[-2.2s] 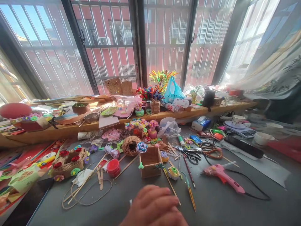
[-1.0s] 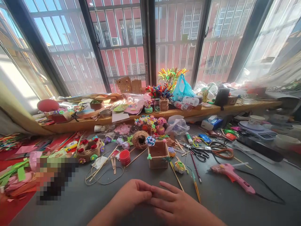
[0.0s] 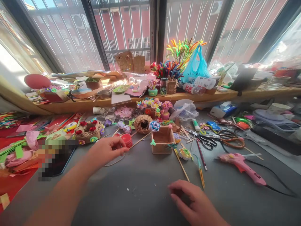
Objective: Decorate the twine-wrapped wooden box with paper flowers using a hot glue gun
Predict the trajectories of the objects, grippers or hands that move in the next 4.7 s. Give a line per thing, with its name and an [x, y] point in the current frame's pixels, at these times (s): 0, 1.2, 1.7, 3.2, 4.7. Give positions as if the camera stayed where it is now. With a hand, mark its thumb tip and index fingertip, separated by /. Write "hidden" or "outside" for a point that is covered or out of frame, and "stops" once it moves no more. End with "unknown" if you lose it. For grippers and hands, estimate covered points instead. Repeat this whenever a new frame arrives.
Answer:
twine-wrapped wooden box with paper flowers: [163, 140] [163, 140] [163, 140] [154, 146] [156, 146]
left hand: [127, 151]/[124, 154] [144, 171]/[145, 165] [152, 155]/[144, 137] [142, 146]/[147, 138] [145, 148]/[153, 143]
right hand: [171, 199]/[168, 196] [156, 190]/[154, 173] [177, 160]/[180, 146] [167, 153]/[169, 141] [156, 158]/[175, 137]

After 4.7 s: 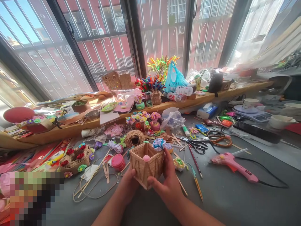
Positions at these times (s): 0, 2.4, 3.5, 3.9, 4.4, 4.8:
twine-wrapped wooden box with paper flowers: [147, 163] [144, 161] [145, 164] [147, 161] [156, 166] [152, 163]
left hand: [136, 168]/[145, 160] [150, 177]/[127, 159] [135, 176]/[136, 158] unknown
right hand: [148, 177]/[166, 149] [161, 163]/[162, 167] [156, 168]/[158, 152] [160, 161]/[156, 154] [166, 153]/[160, 153] [167, 153]/[156, 149]

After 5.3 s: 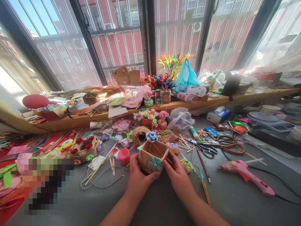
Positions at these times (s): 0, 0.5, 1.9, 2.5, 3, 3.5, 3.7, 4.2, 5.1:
twine-wrapped wooden box with paper flowers: [153, 157] [155, 162] [157, 166] [160, 169] [159, 170] [158, 169] [159, 162] [162, 162] [168, 160]
left hand: [157, 171]/[142, 155] [151, 165]/[145, 154] [135, 169]/[148, 151] [138, 162]/[144, 154] [145, 172]/[147, 160] [141, 164]/[139, 152] [127, 157]/[126, 157] [144, 173]/[145, 155] [154, 184]/[144, 160]
right hand: [165, 160]/[164, 148] [173, 159]/[165, 149] [158, 181]/[169, 154] [169, 179]/[171, 165] [169, 180]/[159, 172] [166, 178]/[158, 165] [160, 173]/[170, 152] unknown

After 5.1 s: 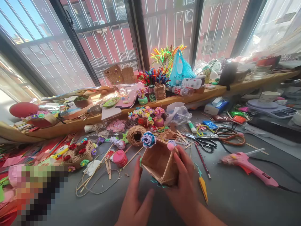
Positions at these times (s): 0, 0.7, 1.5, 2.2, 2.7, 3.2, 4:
twine-wrapped wooden box with paper flowers: [160, 163] [159, 164] [156, 165] [148, 152] [149, 152] [149, 152] [147, 150]
left hand: [149, 188]/[138, 163] [128, 157]/[134, 168] [127, 156]/[148, 147] [147, 164]/[137, 145] [137, 165]/[131, 153] unknown
right hand: [162, 172]/[176, 154] [161, 166]/[167, 147] [157, 173]/[167, 149] [168, 158]/[170, 153] [151, 191]/[158, 204] [144, 216]/[136, 187] [164, 178]/[170, 156]

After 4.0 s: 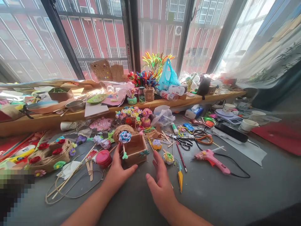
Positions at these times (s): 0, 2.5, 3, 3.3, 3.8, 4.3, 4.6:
twine-wrapped wooden box with paper flowers: [135, 150] [136, 166] [135, 167] [135, 167] [135, 165] [136, 166] [137, 167]
left hand: [136, 164]/[122, 144] [137, 179]/[127, 163] [137, 181]/[129, 165] [136, 182]/[127, 164] [136, 180]/[125, 162] [134, 182]/[125, 164] [134, 184]/[125, 164]
right hand: [149, 176]/[155, 155] [143, 222]/[137, 208] unknown

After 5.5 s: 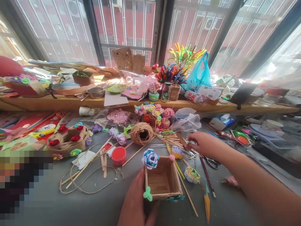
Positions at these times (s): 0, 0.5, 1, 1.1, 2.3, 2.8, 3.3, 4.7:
twine-wrapped wooden box with paper flowers: [163, 179] [164, 180] [164, 181] [164, 181] [162, 178] [161, 176] [157, 167] [150, 151]
ball of jute twine: [142, 134] [140, 135] [148, 133] [150, 136] [149, 132] stops
small brown cardboard scrap: [182, 141] hidden hidden hidden hidden [188, 146] stops
left hand: [151, 200]/[143, 171] [150, 202]/[143, 172] [151, 203]/[143, 174] [151, 203]/[144, 174] [150, 198]/[143, 172] [152, 199]/[143, 169] [150, 186]/[145, 152] [153, 171]/[138, 140]
right hand: [190, 145]/[187, 145] [152, 141]/[145, 141] [160, 135]/[159, 138] [165, 136]/[162, 140] [162, 140]/[160, 141] [185, 207]/[180, 178] [170, 199]/[171, 169] [162, 210]/[154, 180]

